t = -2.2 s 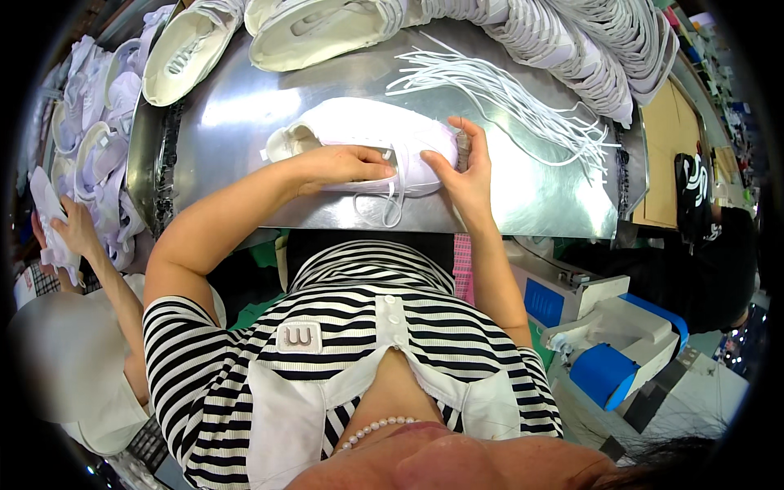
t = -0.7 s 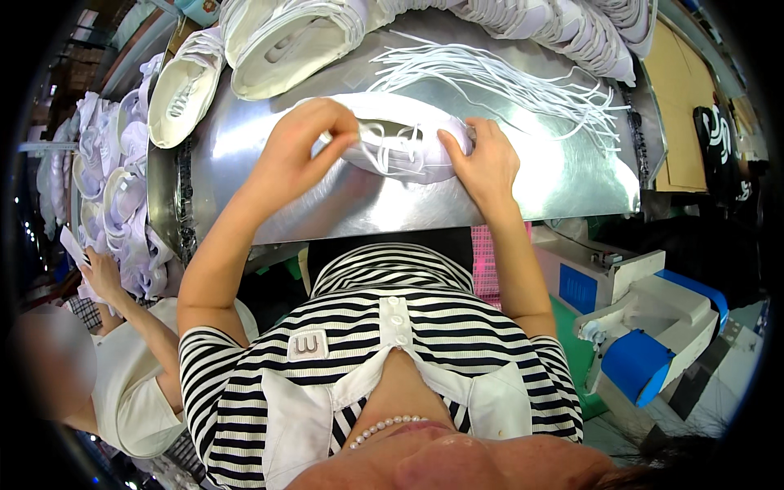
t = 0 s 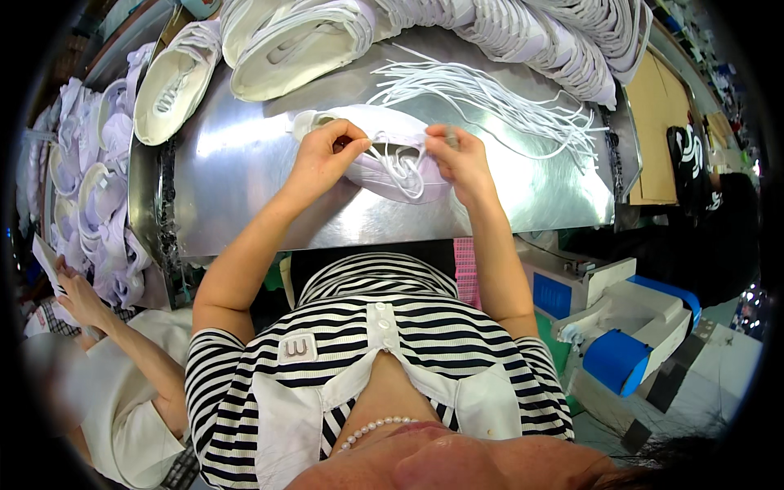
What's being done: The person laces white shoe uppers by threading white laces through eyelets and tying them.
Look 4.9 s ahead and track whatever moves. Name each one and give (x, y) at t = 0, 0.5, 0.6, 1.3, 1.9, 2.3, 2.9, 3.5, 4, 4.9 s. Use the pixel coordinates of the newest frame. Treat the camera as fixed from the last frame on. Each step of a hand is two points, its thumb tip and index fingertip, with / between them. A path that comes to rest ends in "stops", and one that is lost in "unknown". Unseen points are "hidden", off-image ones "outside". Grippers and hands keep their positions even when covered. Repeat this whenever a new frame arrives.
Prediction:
white shoe upper: (374, 149) (376, 151) (377, 152) (371, 147) (403, 153) (370, 168) (374, 152) (374, 159) (378, 160) (364, 166)
white shoelace: (399, 167) (366, 134) (367, 135) (267, 124) (415, 190) (400, 182) (399, 198) (404, 197) (403, 201) (409, 186)
small metal lacing awl: (448, 140) (432, 147) (435, 150) (440, 142) (438, 174) (431, 150) (412, 166) hidden hidden (414, 128)
left hand: (365, 142)/(364, 143) (291, 109)/(302, 111) (288, 110)/(300, 112) (123, 117)/(122, 111) (415, 160)/(414, 154) (374, 148)/(364, 168) (389, 166)/(385, 168) (390, 175)/(391, 168) (388, 171)/(388, 169) (357, 201)/(354, 192)
right hand: (423, 141)/(425, 134) (417, 149)/(431, 136) (421, 149)/(433, 134) (430, 143)/(436, 136) (421, 172)/(420, 165) (406, 155)/(414, 143) (397, 174)/(414, 154) (401, 178)/(410, 163) (415, 143)/(413, 137) (410, 136)/(414, 125)

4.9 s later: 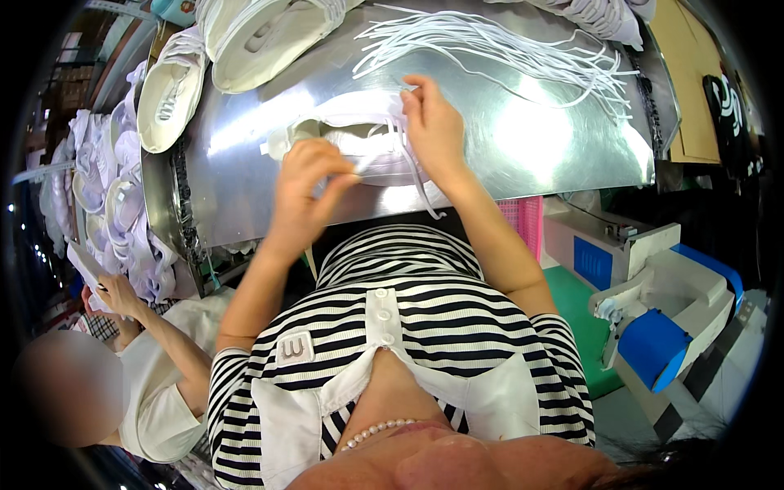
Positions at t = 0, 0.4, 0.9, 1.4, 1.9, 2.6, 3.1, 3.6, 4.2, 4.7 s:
white shoe upper: (358, 137) (360, 131) (362, 129) (359, 135) (353, 140) (356, 143) (359, 146) (371, 147) (344, 148) (339, 156)
white shoelace: (402, 153) (392, 138) (391, 140) (386, 178) (382, 174) (389, 182) (395, 182) (400, 149) (391, 158) (377, 162)
small metal lacing awl: (408, 89) hidden hidden hidden (395, 159) (381, 149) (408, 156) (491, 46) (375, 112) (387, 129)
left hand: (346, 176)/(341, 168) (373, 160)/(362, 149) (381, 169)/(368, 159) (378, 178)/(369, 174) (378, 183)/(365, 179) (382, 192)/(372, 182) (383, 191)/(374, 182) (382, 192)/(374, 174) (347, 140)/(343, 122) (361, 154)/(352, 140)
right hand: (404, 98)/(409, 85) (407, 167)/(412, 147) (400, 168)/(410, 154) (385, 160)/(378, 144) (387, 170)/(378, 155) (371, 160)/(368, 150) (398, 171)/(392, 161) (428, 71)/(427, 59) (356, 129)/(355, 119) (368, 143)/(372, 128)

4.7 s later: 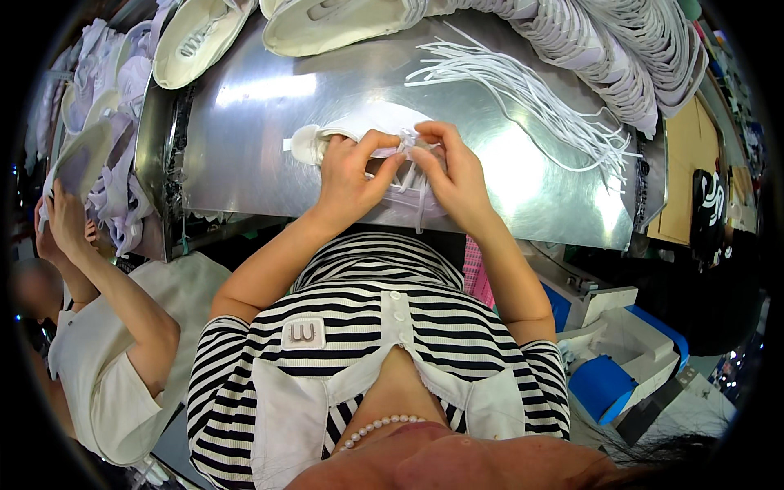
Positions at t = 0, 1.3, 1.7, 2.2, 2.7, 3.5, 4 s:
white shoe upper: (377, 157) (402, 146) (413, 142) (426, 116) (407, 129) stops
white shoelace: (412, 174) (430, 162) (435, 157) (442, 132) (437, 144) (437, 133) (438, 132)
small metal lacing awl: (431, 147) (460, 134) (464, 152) (469, 177) (459, 180) (460, 144) (457, 182)
left hand: (395, 160)/(392, 145) (384, 149)/(389, 129) (418, 181)/(418, 161) (423, 156)/(423, 140) (414, 158)/(420, 142) (424, 159)/(417, 141) (425, 158)/(413, 144)
right hand: (411, 154)/(416, 140) (453, 142)/(458, 134) (438, 197)/(450, 188) (445, 171)/(450, 162) (436, 180)/(433, 173) (446, 140)/(458, 129) (444, 179)/(451, 174)

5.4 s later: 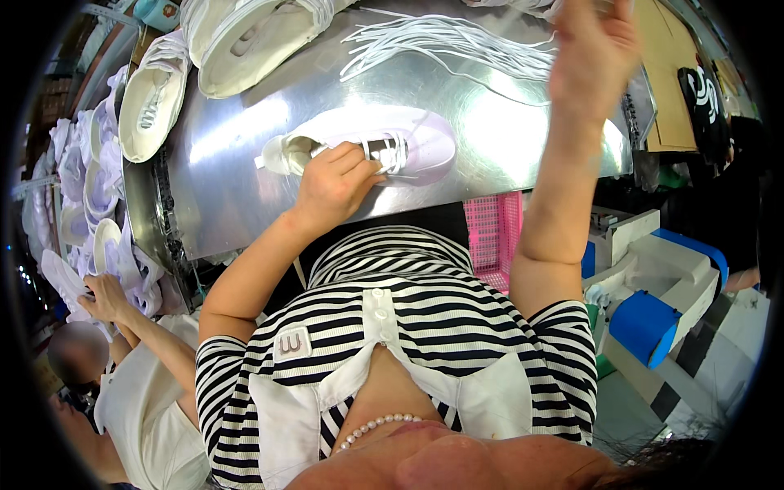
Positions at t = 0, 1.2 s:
white shoe upper: (365, 142) (345, 159)
white shoelace: (394, 152) (369, 160)
left hand: (377, 180)/(374, 169) (350, 149)/(332, 126)
right hand: outside (378, 137)/(374, 126)

